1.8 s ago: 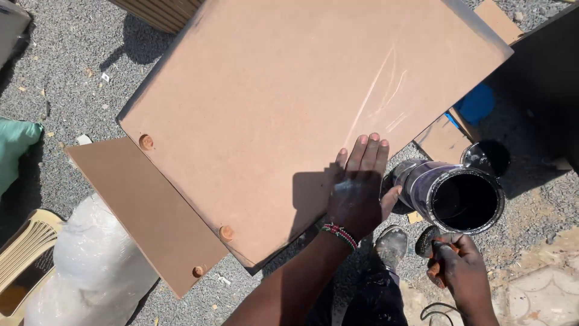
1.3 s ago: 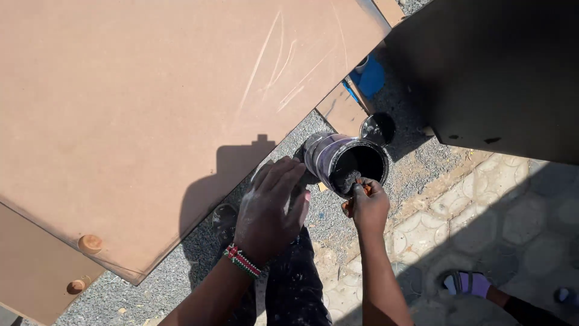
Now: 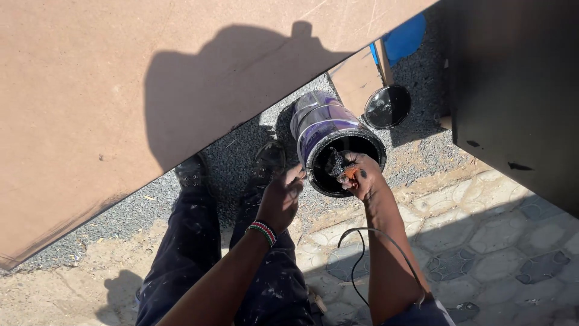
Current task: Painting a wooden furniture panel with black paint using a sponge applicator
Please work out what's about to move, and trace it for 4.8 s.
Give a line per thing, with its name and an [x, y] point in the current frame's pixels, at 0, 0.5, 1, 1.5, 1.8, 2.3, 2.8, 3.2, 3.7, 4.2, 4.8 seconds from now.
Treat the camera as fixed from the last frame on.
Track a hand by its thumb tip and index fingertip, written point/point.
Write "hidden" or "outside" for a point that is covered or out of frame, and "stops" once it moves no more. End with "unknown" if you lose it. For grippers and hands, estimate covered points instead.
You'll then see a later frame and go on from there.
paint-soaked black and orange sponge applicator: [341, 168] [339, 179] [346, 181] [359, 181] [362, 114] [196, 145] [282, 102] outside [184, 131] [175, 128] [411, 30]
left hand: [298, 191]/[304, 179] [306, 193]/[305, 169] [305, 197]/[304, 169] [273, 239]/[294, 222] [70, 38]/[79, 121] outside/[78, 45] outside/[57, 38] outside/[57, 40] outside/[29, 29] outside/[51, 35] outside/[49, 41]
right hand: [344, 169]/[345, 167] [337, 168]/[344, 169] [343, 179]/[345, 172] [357, 178]/[354, 161] [381, 106]/[370, 88] [227, 131]/[232, 136] [284, 109]/[280, 107] outside [198, 141]/[201, 132] [193, 145]/[196, 132] [421, 36]/[432, 35]

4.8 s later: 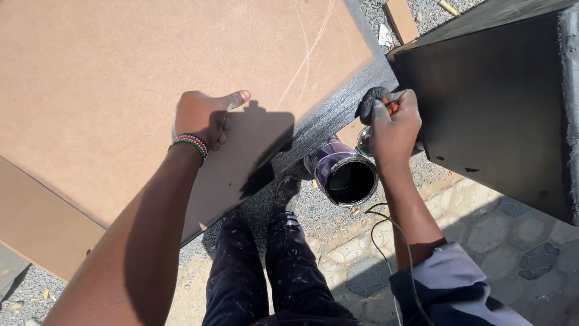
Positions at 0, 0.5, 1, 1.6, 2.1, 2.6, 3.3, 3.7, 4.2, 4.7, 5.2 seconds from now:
paint-soaked black and orange sponge applicator: [375, 105] [330, 201] [353, 195] [339, 179] [343, 187] [344, 192] [340, 190] [392, 174] [310, 96] [376, 50] [358, 56]
left hand: [247, 94]/[228, 129] [241, 96]/[231, 131] [261, 129]/[248, 161] [322, 191]/[320, 187] [322, 190]/[319, 178] [324, 192]/[321, 179] [325, 193]/[323, 178] [330, 192]/[340, 187] [252, 83]/[237, 114] [247, 79]/[228, 111] [245, 70]/[223, 95]
right hand: [379, 107]/[384, 107] [326, 194]/[328, 194] [353, 194]/[353, 195] [344, 182]/[345, 179] [340, 187]/[342, 183] [345, 185]/[345, 186] [344, 184]/[349, 188] [385, 194]/[386, 169] [315, 106]/[319, 97] [375, 58]/[374, 51] [360, 69]/[359, 65]

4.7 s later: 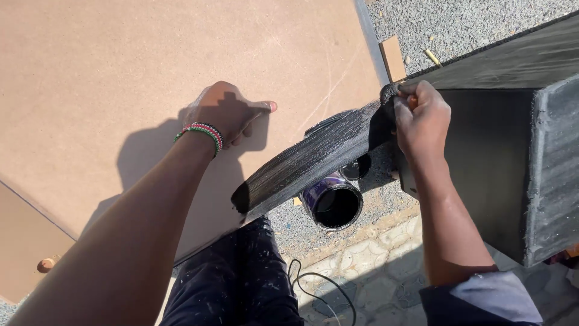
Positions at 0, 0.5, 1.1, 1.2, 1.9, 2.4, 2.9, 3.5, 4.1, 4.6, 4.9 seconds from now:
paint-soaked black and orange sponge applicator: [393, 97] [377, 99] [413, 88] [330, 118] [216, 175] [363, 80] [333, 217] [324, 201] [318, 205] [324, 216] [321, 212]
left hand: [274, 108]/[249, 137] [272, 98]/[242, 117] [255, 88]/[235, 126] [255, 87]/[235, 124] [264, 84]/[240, 122] [266, 79]/[246, 127] [254, 98]/[243, 137] [321, 220]/[320, 221] [315, 205]/[311, 199] stops
right hand: [391, 104]/[391, 97] [377, 111]/[377, 108] [401, 92]/[407, 87] [334, 130]/[335, 128] [228, 170]/[225, 166] [359, 86]/[362, 85] [331, 212]/[330, 202] [330, 203]/[330, 199] [327, 203]/[323, 201] [327, 214]/[326, 214] [323, 209]/[323, 203]

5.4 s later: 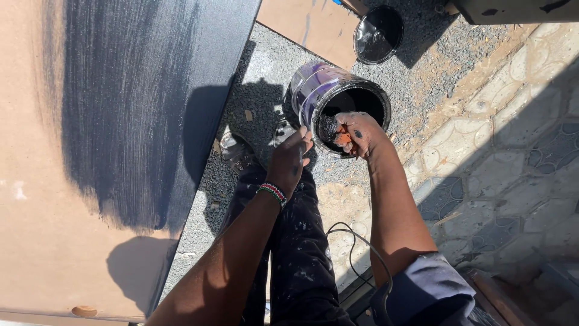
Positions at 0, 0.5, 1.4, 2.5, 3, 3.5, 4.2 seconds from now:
paint-soaked black and orange sponge applicator: [334, 132] [389, 76] outside outside outside outside [346, 120]
left hand: [311, 152]/[312, 131] [113, 156]/[173, 144] outside outside outside outside [268, 161]/[288, 193]
right hand: [339, 118]/[340, 120] [379, 85]/[370, 54] [96, 13]/[79, 4] outside outside outside [345, 124]/[348, 112]

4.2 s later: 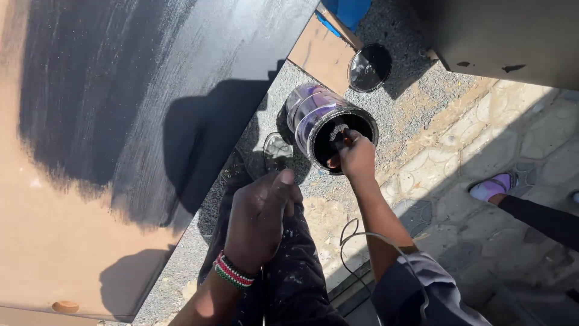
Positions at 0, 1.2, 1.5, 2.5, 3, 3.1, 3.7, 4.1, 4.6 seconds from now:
paint-soaked black and orange sponge applicator: [339, 139] [329, 152] [337, 148] outside [29, 87] outside outside outside outside
left hand: [281, 173]/[293, 203] [305, 160]/[303, 147] [305, 158]/[303, 146] outside outside outside outside outside outside
right hand: [338, 143]/[341, 133] [333, 149]/[333, 149] [334, 144]/[341, 144] outside [51, 93]/[39, 83] outside outside outside outside

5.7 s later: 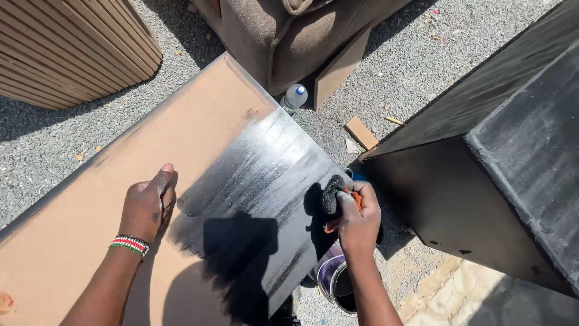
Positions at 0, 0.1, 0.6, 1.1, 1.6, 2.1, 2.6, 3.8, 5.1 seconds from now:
paint-soaked black and orange sponge applicator: [337, 197] [367, 245] [354, 287] [341, 279] [348, 296] [346, 299] [344, 298] [240, 195] [272, 115]
left hand: [177, 166]/[165, 216] [226, 208]/[222, 257] [341, 301]/[340, 300] [339, 298]/[329, 292] [326, 302]/[325, 285] [322, 306]/[320, 286] [325, 307]/[322, 288] [138, 167]/[134, 147] [130, 133]/[149, 149]
right hand: [344, 193]/[342, 191] [374, 239]/[371, 234] [356, 290]/[356, 283] [345, 281]/[346, 279] [350, 289]/[342, 289] [349, 295]/[346, 296] [349, 288]/[350, 291] [243, 189]/[243, 181] [271, 126]/[270, 121]

